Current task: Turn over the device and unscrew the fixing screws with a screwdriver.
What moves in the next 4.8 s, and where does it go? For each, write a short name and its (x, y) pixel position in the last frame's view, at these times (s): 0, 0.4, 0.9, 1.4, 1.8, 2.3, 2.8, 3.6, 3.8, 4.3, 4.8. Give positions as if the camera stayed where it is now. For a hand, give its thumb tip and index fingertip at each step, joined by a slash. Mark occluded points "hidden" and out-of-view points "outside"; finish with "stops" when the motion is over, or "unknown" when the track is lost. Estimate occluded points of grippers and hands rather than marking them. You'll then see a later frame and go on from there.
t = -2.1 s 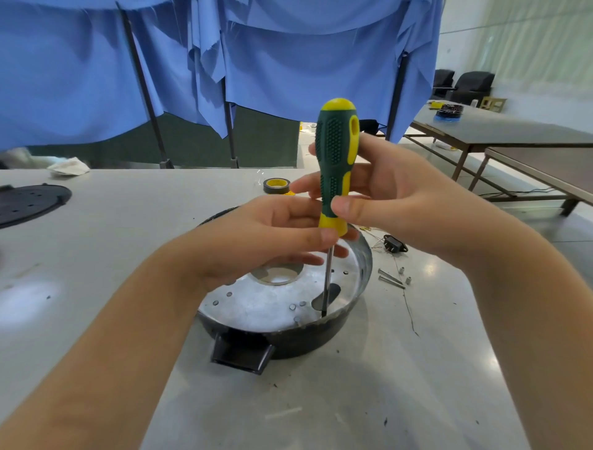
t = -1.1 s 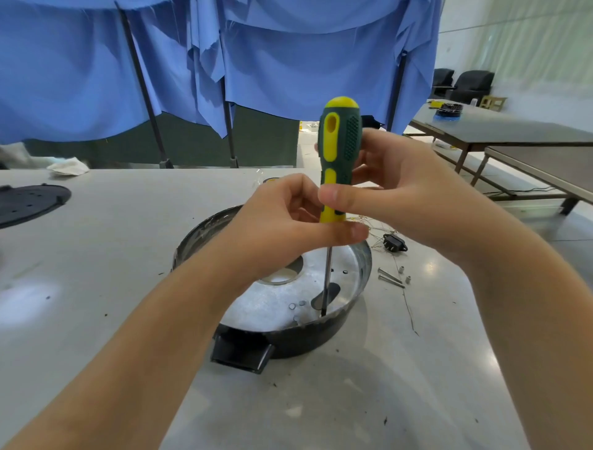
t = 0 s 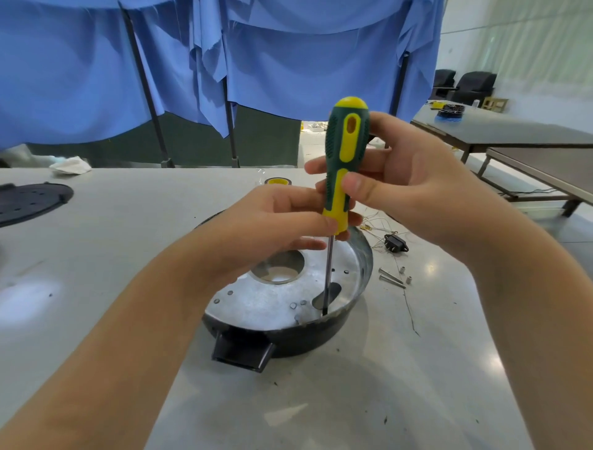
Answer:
green and yellow screwdriver: (339, 190) (340, 191) (334, 189) (324, 189) (327, 189) (337, 188) (327, 188) (333, 187) (339, 180) (352, 167) (372, 161)
left hand: (342, 231)/(353, 216) (367, 237)/(341, 206) (360, 243)/(337, 214) (337, 235)/(336, 217) (338, 230)/(347, 217) (351, 235)/(354, 223) (354, 235)/(353, 222) (327, 312)/(325, 313) (322, 309)/(322, 316) (327, 304)/(323, 312) (327, 253)/(326, 256)
right hand: (342, 181)/(326, 135) (318, 192)/(325, 143) (315, 191)/(315, 147) (311, 194)/(309, 144) (330, 188)/(312, 144) (331, 186)/(322, 146) (319, 191)/(312, 145) (316, 192)/(313, 158) (322, 183)/(322, 149) (334, 167)/(335, 135) (348, 147)/(354, 133)

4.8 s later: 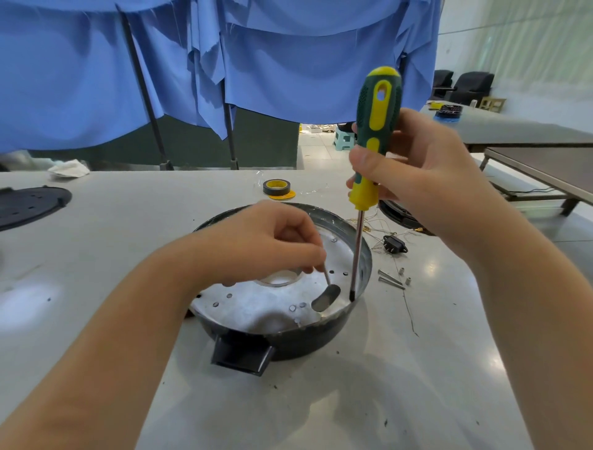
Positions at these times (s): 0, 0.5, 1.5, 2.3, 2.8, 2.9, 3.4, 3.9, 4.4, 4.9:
green and yellow screwdriver: (370, 163) (402, 172) (390, 229) (366, 249) (376, 239) (388, 231) (428, 252) (420, 251) (409, 235) (392, 259)
round black appliance housing with metal inner plate: (275, 284) (275, 284) (275, 284) (275, 284) (275, 284) (275, 284) (274, 280) (272, 280) (268, 270) (268, 259)
long silver screw: (326, 275) (317, 279) (301, 286) (319, 269) (336, 252) (340, 249) (401, 264) (395, 274) stops
left hand: (326, 255)/(325, 258) (326, 210)/(318, 221) (312, 261)/(319, 259) (309, 264)/(309, 271) (333, 248)/(342, 246) (338, 256)/(338, 257) (350, 343)/(329, 311) (323, 327)/(326, 314) (318, 307)/(321, 296) (313, 292)/(319, 285)
right hand: (346, 149)/(351, 135) (361, 163)/(361, 148) (324, 233)/(337, 230) (317, 270)/(326, 257) (328, 259)/(333, 249) (342, 251)/(346, 241) (402, 268)/(411, 261) (393, 269)/(403, 260) (371, 255)/(379, 246) (360, 288)/(365, 273)

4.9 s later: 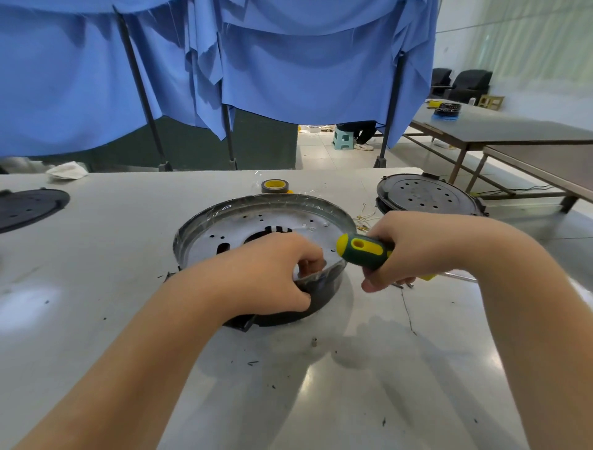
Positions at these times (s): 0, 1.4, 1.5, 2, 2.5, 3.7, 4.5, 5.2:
green and yellow screwdriver: (389, 258) (404, 255) (418, 250) (421, 259) (390, 223) (400, 253) (388, 259) (392, 181)
round black appliance housing with metal inner plate: (264, 259) (260, 251) (262, 251) (271, 262) (269, 269) (279, 280) (263, 281) (265, 282)
small metal spacer: (314, 341) hidden hidden (409, 283) stops
left hand: (311, 291)/(316, 284) (300, 290)/(299, 282) (301, 290)/(300, 283) (314, 309)/(310, 296) (338, 314)/(313, 297) (318, 328)/(351, 324) (314, 333)/(332, 321) (322, 314)/(330, 293)
right hand: (357, 287)/(362, 272) (396, 277)/(392, 269) (406, 271)/(405, 262) (412, 280)/(409, 268) (357, 230)/(360, 229) (358, 266)/(365, 261) (336, 268)/(347, 264) (365, 138)/(379, 148)

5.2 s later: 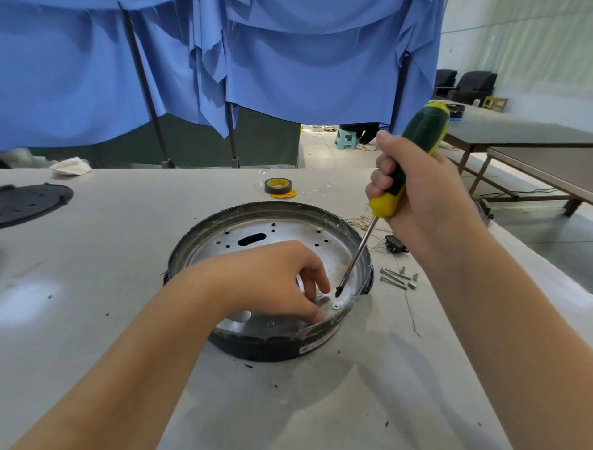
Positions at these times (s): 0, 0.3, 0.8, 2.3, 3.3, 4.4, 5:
green and yellow screwdriver: (398, 181) (378, 190) (342, 189) (353, 193) (350, 192) (357, 192) (355, 193)
left hand: (326, 314)/(334, 293) (325, 313)/(334, 293) (347, 283)/(348, 275) (349, 254)/(355, 248) (357, 258)/(347, 254) (350, 258)/(359, 252) (360, 266)/(348, 260)
right hand: (373, 137)/(386, 147) (347, 152)/(358, 159) (311, 152)/(314, 160) (322, 197)/(342, 176) (325, 205)/(324, 188) (358, 206)/(341, 168) (346, 205)/(336, 168)

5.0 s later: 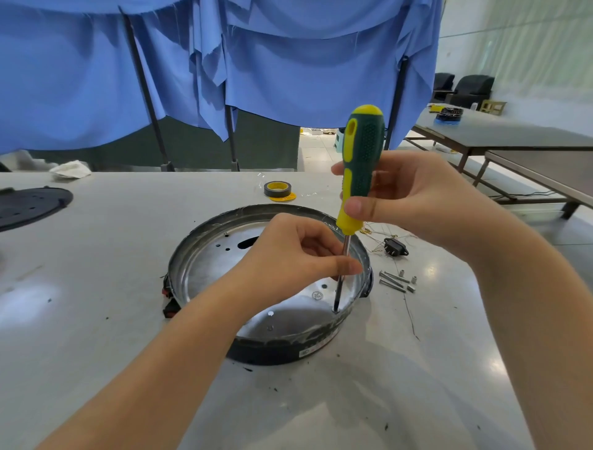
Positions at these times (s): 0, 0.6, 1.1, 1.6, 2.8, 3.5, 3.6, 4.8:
green and yellow screwdriver: (354, 197) (342, 195) (348, 196) (347, 196) (350, 194) (354, 194) (353, 193) (348, 192)
left hand: (359, 270)/(347, 263) (360, 265)/(341, 260) (349, 251)/(359, 245) (356, 260)/(350, 251) (351, 256)/(357, 250) (353, 263)/(359, 253) (344, 265)/(359, 253) (350, 268)/(349, 255)
right hand: (346, 209)/(335, 173) (334, 214)/(320, 172) (335, 213)/(324, 178) (339, 207)/(324, 171) (347, 202)/(331, 164) (338, 210)/(332, 173) (341, 209)/(332, 169) (331, 220)/(319, 187)

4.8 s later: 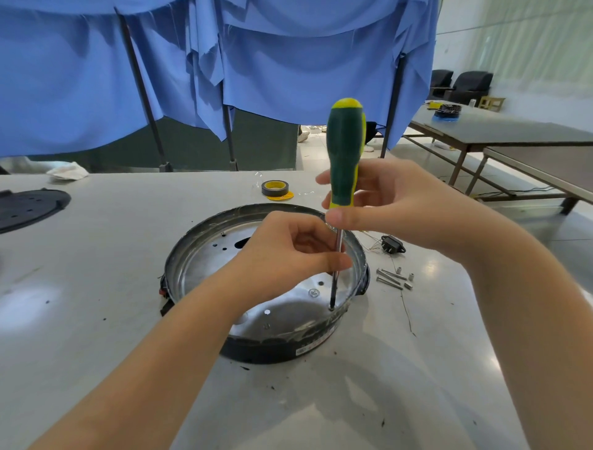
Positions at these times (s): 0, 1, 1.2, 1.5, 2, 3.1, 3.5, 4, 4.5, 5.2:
green and yellow screwdriver: (342, 190) (347, 190) (350, 189) (345, 188) (345, 188) (337, 187) (340, 187) (346, 188) (343, 186) (354, 173)
left hand: (345, 266)/(344, 253) (349, 265)/(346, 254) (343, 260)/(354, 246) (346, 267)/(336, 257) (342, 262)/(353, 259) (347, 266)/(354, 251) (350, 269)/(342, 255) (347, 268)/(348, 255) (354, 266)/(351, 263) (336, 298)/(345, 304)
right hand: (324, 218)/(312, 185) (331, 219)/(316, 196) (342, 219)/(326, 182) (335, 226)/(312, 186) (339, 224)/(321, 176) (340, 216)/(328, 176) (336, 219)/(320, 182) (339, 215)/(321, 171) (339, 208)/(326, 169) (345, 198)/(338, 159)

